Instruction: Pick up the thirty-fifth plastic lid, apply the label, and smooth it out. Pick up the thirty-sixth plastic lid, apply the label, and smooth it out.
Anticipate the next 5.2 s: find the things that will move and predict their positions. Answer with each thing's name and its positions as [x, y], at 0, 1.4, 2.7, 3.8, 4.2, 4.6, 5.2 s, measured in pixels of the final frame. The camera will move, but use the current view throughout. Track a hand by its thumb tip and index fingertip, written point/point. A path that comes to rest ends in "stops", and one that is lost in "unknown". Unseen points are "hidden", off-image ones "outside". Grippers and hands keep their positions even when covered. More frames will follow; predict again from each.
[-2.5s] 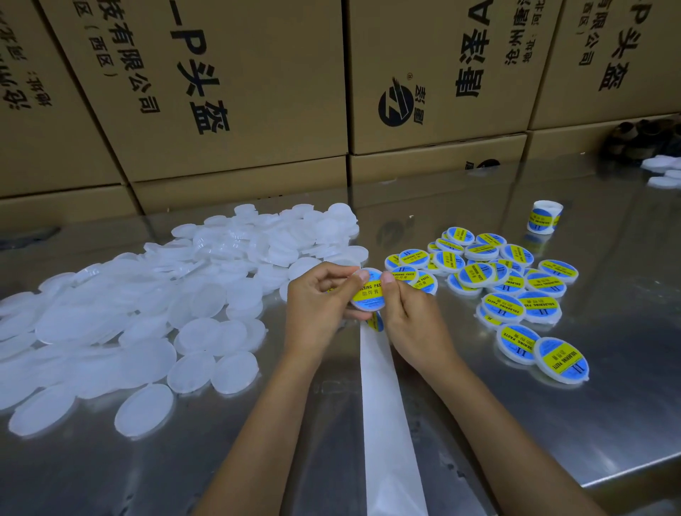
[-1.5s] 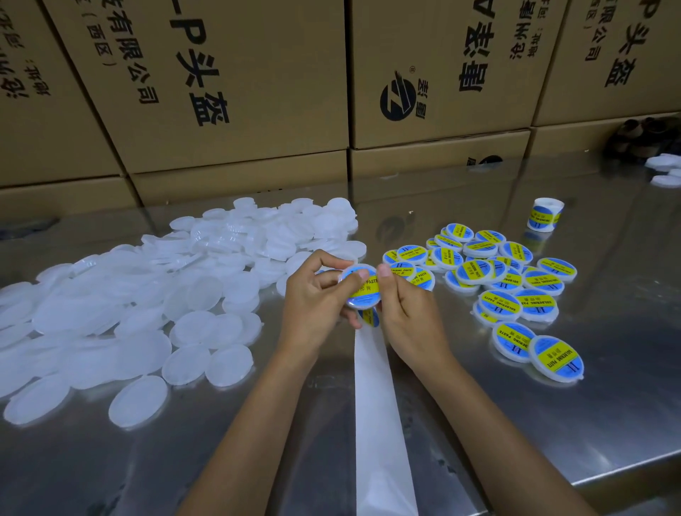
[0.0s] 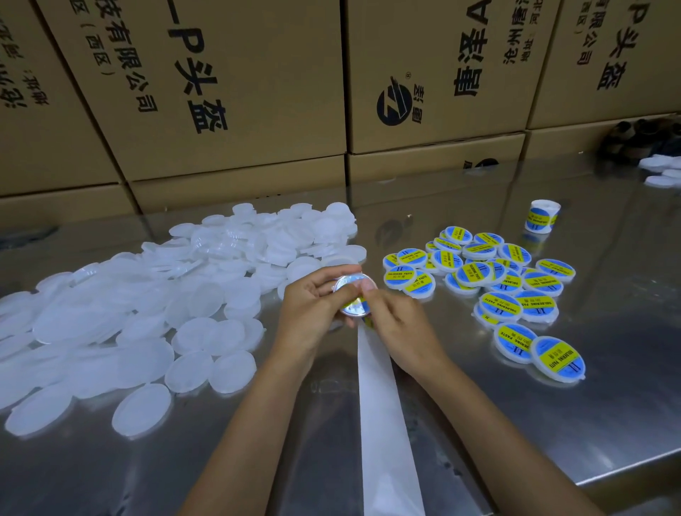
round plastic lid: [354, 295] [413, 293] stops
round plastic lid: hidden [329, 313] [304, 293] [333, 289] [332, 288] [328, 286] [342, 277]
label roll with trailing backing strip: [366, 325] [366, 325] [364, 269] [335, 274] [333, 272] [334, 269] [350, 253]
round blue and yellow label: hidden [370, 315] [390, 282] [358, 337] [354, 326] [369, 293] [345, 277]
left hand: [362, 283]/[361, 271] [329, 303]/[323, 282] [315, 297]/[304, 275] [339, 287]/[334, 274] [336, 287]/[332, 273] [316, 284]/[333, 275] [315, 265]/[342, 253]
right hand: [363, 282]/[369, 322] [434, 270]/[416, 276] [383, 296]/[385, 285] [354, 331]/[352, 314] [353, 319]/[342, 308] [375, 290]/[378, 289] [342, 280]/[350, 269]

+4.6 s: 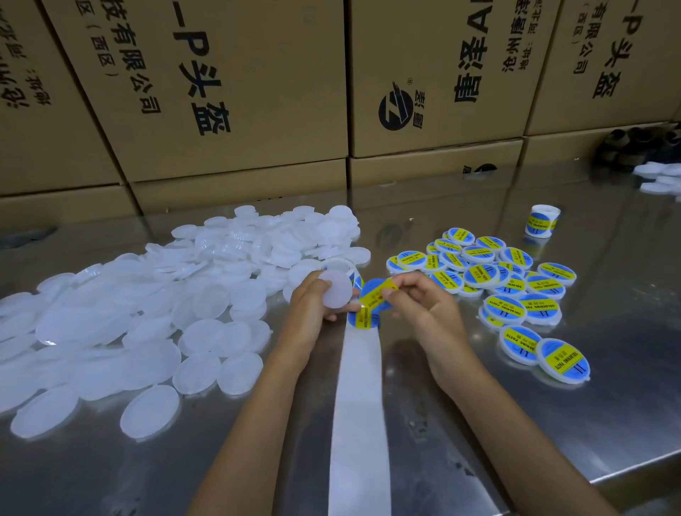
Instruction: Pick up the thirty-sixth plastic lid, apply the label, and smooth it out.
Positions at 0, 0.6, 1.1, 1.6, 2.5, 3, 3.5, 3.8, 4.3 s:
round plastic lid: [334, 288] [349, 279] [355, 279] [359, 279] [363, 276] [363, 276] [361, 272] [361, 279] [353, 284]
label roll with trailing backing strip: [343, 271] [360, 255] stops
round blue and yellow label: [377, 295] [353, 279] [357, 278] [359, 279] [364, 275] [363, 276] [361, 272] [361, 279] [353, 284]
left hand: [322, 286]/[339, 277] [322, 267]/[349, 255] [331, 264]/[357, 252] [337, 264]/[360, 252] [346, 266]/[364, 249] [358, 278]/[361, 248] [351, 273]/[348, 273] [362, 270]/[364, 296] [335, 254]/[351, 301]
right hand: [383, 292]/[387, 291] [350, 282]/[357, 272] [350, 281]/[362, 269] [352, 282]/[364, 270] [345, 276]/[388, 290] [385, 264]/[387, 297] [353, 274]/[382, 300] [378, 270]/[383, 293] [365, 271]/[374, 301]

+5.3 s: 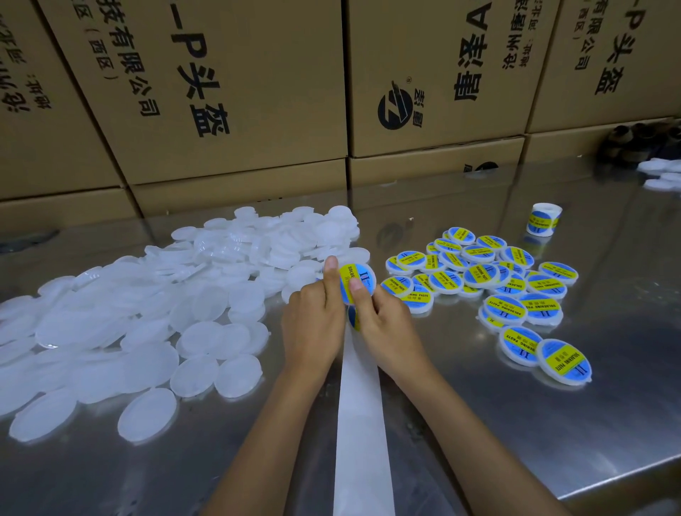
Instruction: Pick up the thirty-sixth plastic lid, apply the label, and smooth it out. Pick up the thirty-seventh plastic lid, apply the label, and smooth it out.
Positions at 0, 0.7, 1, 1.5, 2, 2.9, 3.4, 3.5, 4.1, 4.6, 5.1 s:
round plastic lid: [356, 282] [360, 288] [349, 291] [426, 266] [455, 293] stops
round plastic lid: hidden hidden hidden hidden hidden [286, 278] [340, 275] [343, 275] [337, 276] [344, 292] [331, 288]
label roll with trailing backing strip: [355, 257] [355, 257] [355, 257] [355, 257] [367, 279] [370, 272] [356, 268] [355, 266] [351, 266] [348, 270] [346, 272]
round blue and yellow label: [356, 282] [360, 288] [349, 291] [426, 266] [455, 293] stops
round blue and yellow label: [359, 322] [359, 322] [359, 322] [359, 322] [374, 315] [373, 313] [350, 334] [352, 341] [360, 345] [346, 343] [342, 338]
left hand: [331, 260]/[339, 299] [348, 262]/[343, 301] [331, 263]/[334, 307] [315, 285]/[318, 271] [335, 303]/[345, 261] [291, 275]/[291, 270] [335, 282]/[338, 277] [337, 284]/[340, 281] [331, 281]/[333, 277] [356, 292]/[348, 292] [346, 288]/[340, 288]
right hand: [351, 279]/[365, 315] [358, 280]/[376, 312] [358, 279]/[377, 312] [427, 271]/[415, 293] [388, 308]/[362, 277] [362, 311]/[380, 272] [345, 329]/[357, 315] [351, 331]/[355, 317] [364, 318]/[378, 303] [352, 318]/[367, 299] [339, 326]/[379, 331]

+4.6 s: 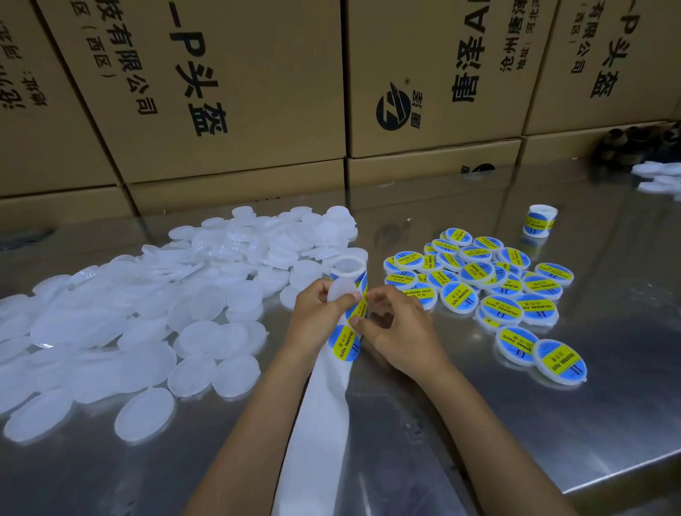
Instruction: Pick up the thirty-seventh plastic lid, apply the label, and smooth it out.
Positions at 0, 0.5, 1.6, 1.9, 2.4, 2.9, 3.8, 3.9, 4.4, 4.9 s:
round plastic lid: [343, 291] [329, 288] [329, 290] [327, 291] [328, 279] [371, 283] [372, 284] [369, 278] [375, 278] [369, 283]
round blue and yellow label: [345, 343] [341, 338] [344, 337] [356, 318] [375, 292] [377, 284] [374, 283] [370, 277] [376, 277] [369, 283]
left hand: [355, 292]/[346, 292] [345, 288]/[338, 288] [346, 294]/[339, 292] [344, 292]/[334, 286] [325, 264]/[334, 258] [358, 273]/[376, 260] [361, 274]/[376, 259] [357, 270]/[371, 256] [370, 272]/[379, 251] [371, 282]/[365, 257]
right hand: [350, 318]/[365, 299] [337, 326]/[378, 330] [343, 326]/[353, 323] [353, 301]/[363, 303] [367, 292]/[386, 282] [367, 288]/[388, 273] [365, 286]/[397, 265] [360, 286]/[397, 269] [383, 273]/[395, 311] [389, 269]/[386, 300]

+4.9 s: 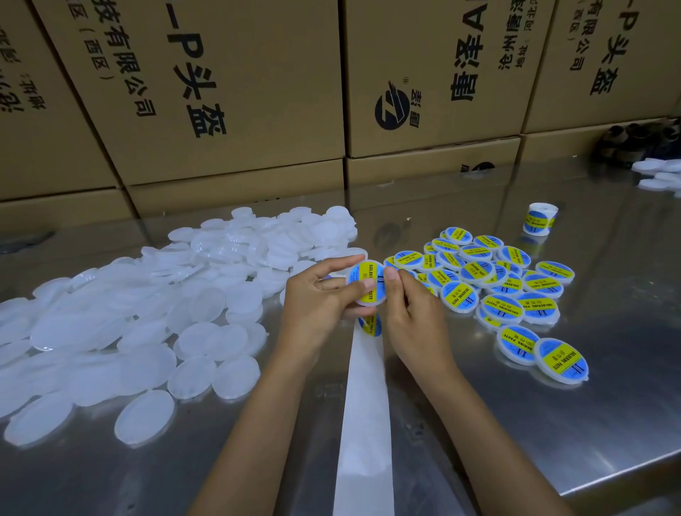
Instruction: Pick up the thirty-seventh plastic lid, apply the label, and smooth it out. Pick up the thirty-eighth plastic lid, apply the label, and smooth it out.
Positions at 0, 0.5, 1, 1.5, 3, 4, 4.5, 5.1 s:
round plastic lid: [368, 283] [366, 288] [366, 295] [355, 294] [354, 291] [451, 265] [447, 275] [447, 275]
round plastic lid: [300, 294] [300, 294] [300, 294] [300, 294] [300, 294] [300, 294] [315, 294] [342, 282]
round blue and yellow label: [368, 283] [366, 288] [366, 295] [355, 294] [354, 291] [451, 265] [447, 275] [447, 275]
left hand: [370, 282]/[364, 257] [363, 270]/[356, 274] [378, 286]/[359, 280] [348, 262]/[342, 283] [361, 277]/[354, 272] [296, 292]/[304, 274] [310, 293]/[305, 296] [334, 287]/[345, 275]
right hand: [389, 269]/[386, 300] [378, 276]/[391, 310] [384, 266]/[380, 302] [369, 280]/[385, 314] [377, 274]/[377, 310] [455, 270]/[433, 293] [406, 275]/[399, 289] [349, 285]/[353, 289]

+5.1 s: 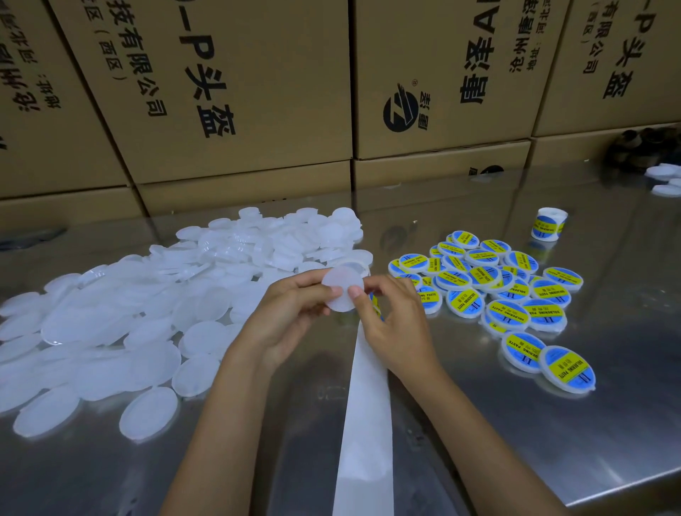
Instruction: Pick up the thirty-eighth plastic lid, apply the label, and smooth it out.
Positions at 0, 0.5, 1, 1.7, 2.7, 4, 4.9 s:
round plastic lid: [343, 288] [326, 282] [324, 288] [321, 289] [327, 280] [371, 290] [366, 287]
label roll with trailing backing strip: [351, 267] [350, 279] [342, 277] [342, 277] [358, 332] stops
round blue and yellow label: [371, 323] [370, 322] [363, 324] [358, 322] [368, 296] [373, 290] [366, 287]
left hand: [338, 289]/[349, 277] [332, 273]/[334, 253] [355, 303]/[331, 269] [348, 294]/[326, 270] [320, 260]/[336, 251] [355, 274]/[378, 260] [365, 281]/[376, 260]
right hand: [353, 287]/[357, 292] [364, 324]/[373, 288] [351, 330]/[359, 292] [356, 320]/[359, 306] [364, 297]/[377, 287] [360, 293]/[381, 281] [388, 288]/[387, 292]

